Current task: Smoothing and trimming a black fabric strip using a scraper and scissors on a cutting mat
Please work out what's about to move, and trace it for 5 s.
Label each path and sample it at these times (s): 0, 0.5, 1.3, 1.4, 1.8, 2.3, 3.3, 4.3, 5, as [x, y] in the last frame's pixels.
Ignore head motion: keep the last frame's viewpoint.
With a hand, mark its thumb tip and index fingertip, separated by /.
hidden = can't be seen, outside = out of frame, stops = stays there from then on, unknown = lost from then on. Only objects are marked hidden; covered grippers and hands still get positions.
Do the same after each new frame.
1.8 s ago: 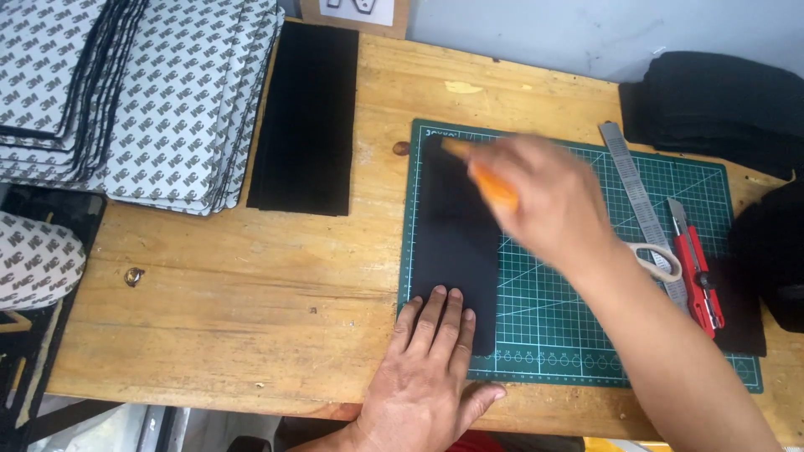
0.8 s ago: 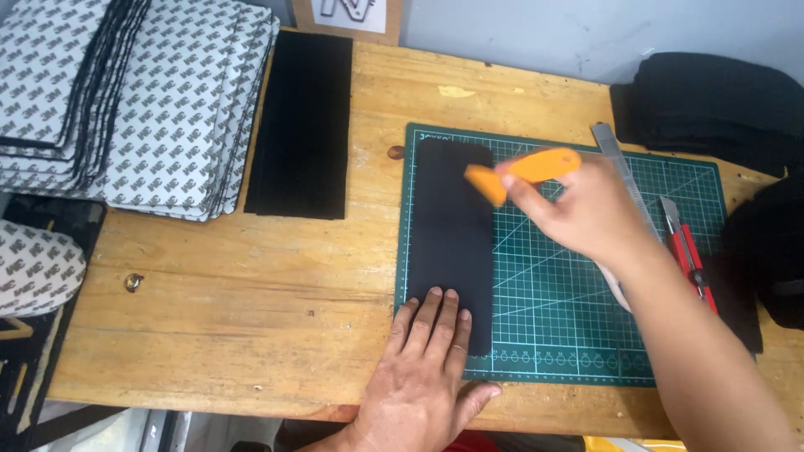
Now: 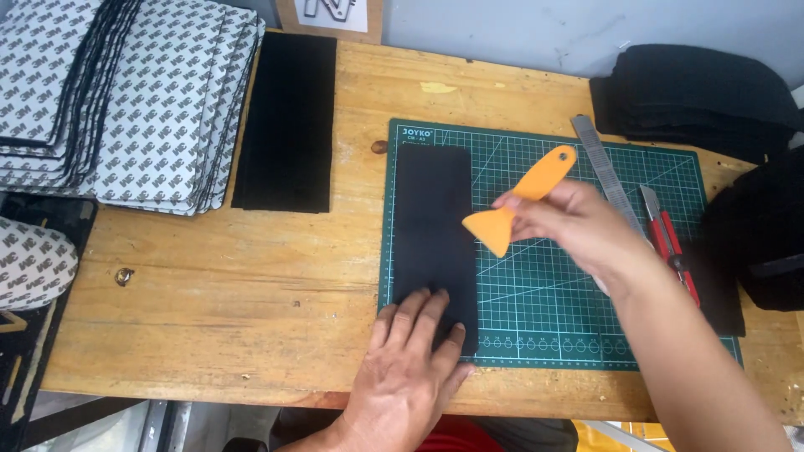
orange plastic scraper: [521, 198] [491, 212] [482, 238] [485, 249] [467, 292] [495, 296] [489, 228] [465, 108] [590, 162]
black fabric strip with rounded corners: [435, 247] [432, 240] [436, 229] [437, 236] [425, 232] [418, 228] [434, 241] stops
left hand: [474, 369]/[461, 329] [482, 359]/[449, 292] [490, 364]/[449, 291] [493, 363]/[445, 283] [479, 334]/[447, 275] [440, 319]/[414, 267] [461, 341]/[430, 275] [462, 359]/[437, 302] [460, 354]/[447, 283]
right hand: [506, 204]/[492, 204] [482, 219]/[464, 210] [474, 240]/[454, 232] [474, 252]/[454, 244] [461, 299]/[436, 298] [487, 301]/[463, 298] [475, 244]/[464, 239] [459, 120]/[452, 121] [611, 169]/[597, 142]

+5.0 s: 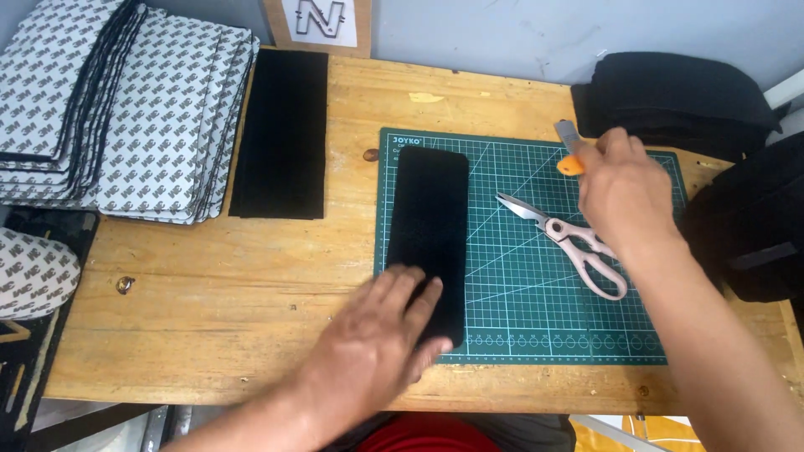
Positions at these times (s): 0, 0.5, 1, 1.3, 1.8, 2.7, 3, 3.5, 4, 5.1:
orange plastic scraper: [573, 164] [589, 180] stops
black fabric strip with rounded corners: [427, 245] [430, 250] [438, 248] [433, 235] [426, 200] [425, 205] [425, 210] [397, 243] [395, 247] [409, 282]
left hand: [450, 350]/[437, 283] [435, 242]/[409, 184] [429, 189]/[389, 134] [404, 174]/[405, 164] [370, 144]/[381, 142] [390, 156]/[400, 144] [389, 158]/[398, 149] [392, 150]/[394, 152] [391, 151]/[393, 135] [425, 182]/[434, 186]
right hand: [592, 170]/[578, 145] [474, 227]/[472, 199] [447, 210]/[451, 175] [462, 199]/[470, 158] [460, 196]/[459, 191] [459, 200]/[461, 188] [460, 196]/[460, 189] [464, 199]/[457, 194] [510, 211]/[530, 188] [461, 211]/[476, 159]

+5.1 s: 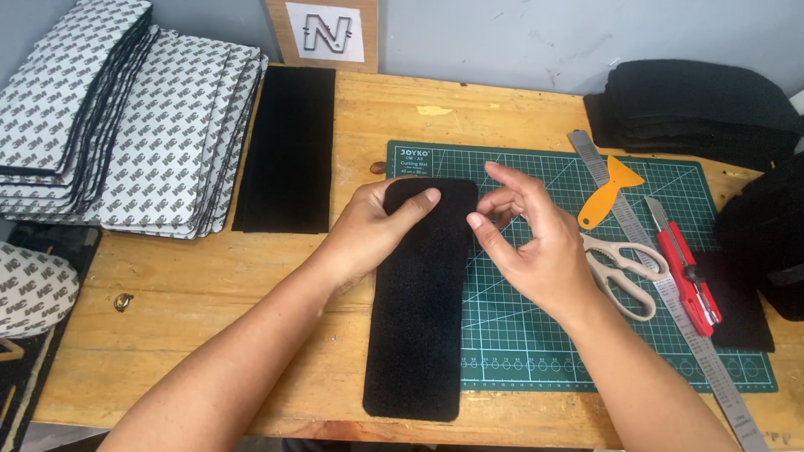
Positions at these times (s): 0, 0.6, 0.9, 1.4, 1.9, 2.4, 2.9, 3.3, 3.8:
black fabric strip with rounded corners: [420, 299] [420, 299] [436, 272] [444, 264] [439, 263] [428, 281] [428, 284] [441, 279] [445, 255]
left hand: [436, 192]/[445, 197] [438, 196]/[447, 194] [434, 192]/[443, 183] [431, 194]/[432, 192] [430, 188]/[427, 187] [427, 186]/[447, 154] [424, 191]/[433, 167] [419, 194]/[421, 177] [408, 173]/[412, 154]
right hand: [474, 222]/[489, 167] [470, 225]/[470, 174] [492, 203]/[501, 158] [505, 193]/[509, 178] [502, 195]/[504, 186] [484, 210]/[485, 202] [485, 209]/[485, 202] [496, 200]/[499, 193] [471, 231]/[465, 222]

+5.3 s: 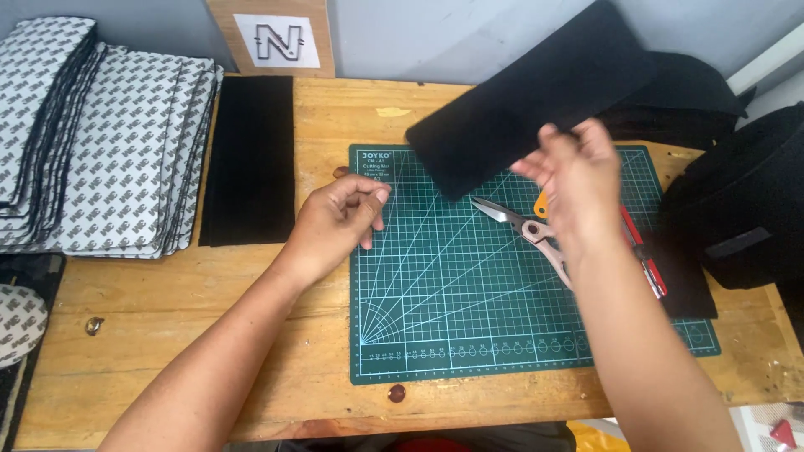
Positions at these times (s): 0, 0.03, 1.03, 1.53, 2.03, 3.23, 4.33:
black fabric strip with rounded corners: [534, 100] [544, 91] [656, 72] [642, 78] stops
black fabric strip with square corners: [250, 159] [250, 159] [250, 159] [250, 159] [250, 159] [251, 134] [380, 180]
left hand: [382, 195]/[388, 188] [383, 196]/[389, 190] [387, 199]/[394, 199] [390, 204]/[399, 201] [395, 212]/[397, 217] [281, 166]/[258, 169] [424, 239]/[424, 215]
right hand: [551, 131]/[554, 122] [561, 124]/[565, 114] [683, 94]/[694, 85] [594, 87]/[646, 59] [589, 89]/[608, 81] [421, 241]/[422, 224] [434, 184]/[426, 168]

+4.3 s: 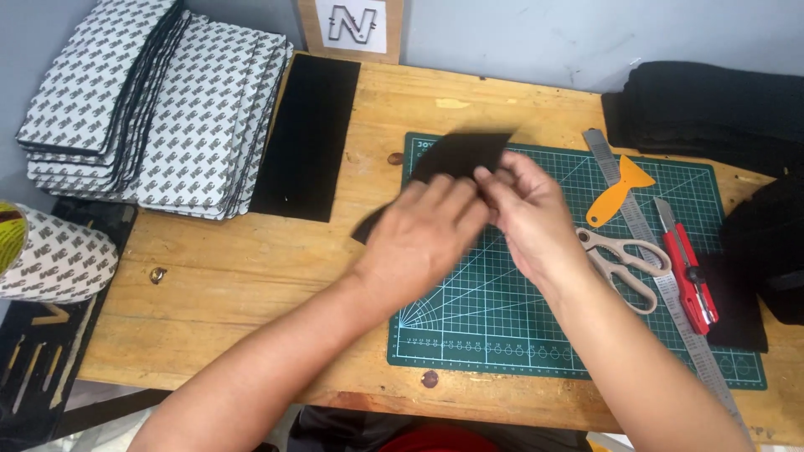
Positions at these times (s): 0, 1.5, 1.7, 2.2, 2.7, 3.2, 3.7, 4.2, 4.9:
black fabric strip with square corners: [437, 169] [451, 257] [452, 258] [446, 257] [441, 253] [445, 249] [457, 249] stops
scissors with pale pink handles: [598, 250] [595, 249] [593, 250] [587, 256] [601, 254] [538, 189] [512, 211] [508, 210] [502, 217]
left hand: [474, 233]/[479, 209] [457, 177]/[462, 169] [461, 176]/[464, 174] [455, 156]/[463, 170] [467, 166]/[450, 171] [469, 166]/[458, 162] [478, 175]/[464, 174] [478, 177]/[468, 174] [481, 182]/[476, 176]
right hand: [488, 179]/[481, 163] [629, 280]/[617, 243] [616, 291]/[619, 242] [608, 298]/[604, 246] [605, 281]/[592, 249] [528, 235]/[507, 184] [507, 257]/[489, 220] [501, 257]/[487, 220] [491, 262]/[490, 215]

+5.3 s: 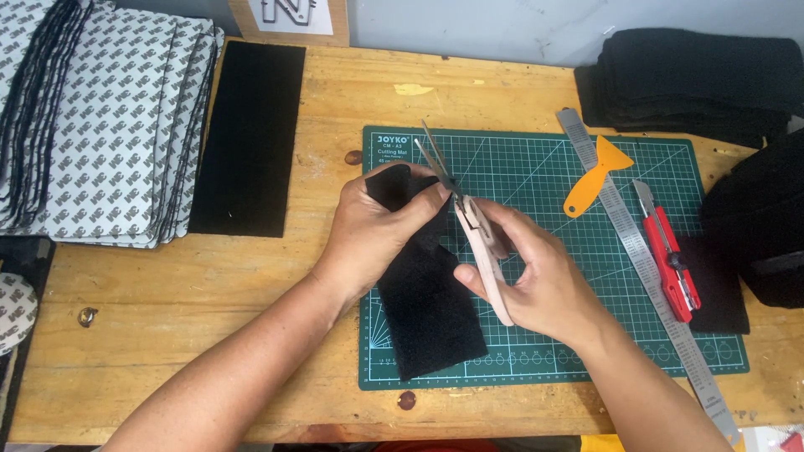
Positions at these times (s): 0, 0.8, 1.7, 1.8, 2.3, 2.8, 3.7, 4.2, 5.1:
right hand: [461, 273]/[465, 205] [464, 276]/[472, 203] [470, 278]/[462, 220] [468, 279]/[458, 222] [469, 277]/[458, 221] [465, 273]/[455, 222] [471, 280]/[459, 233] stops

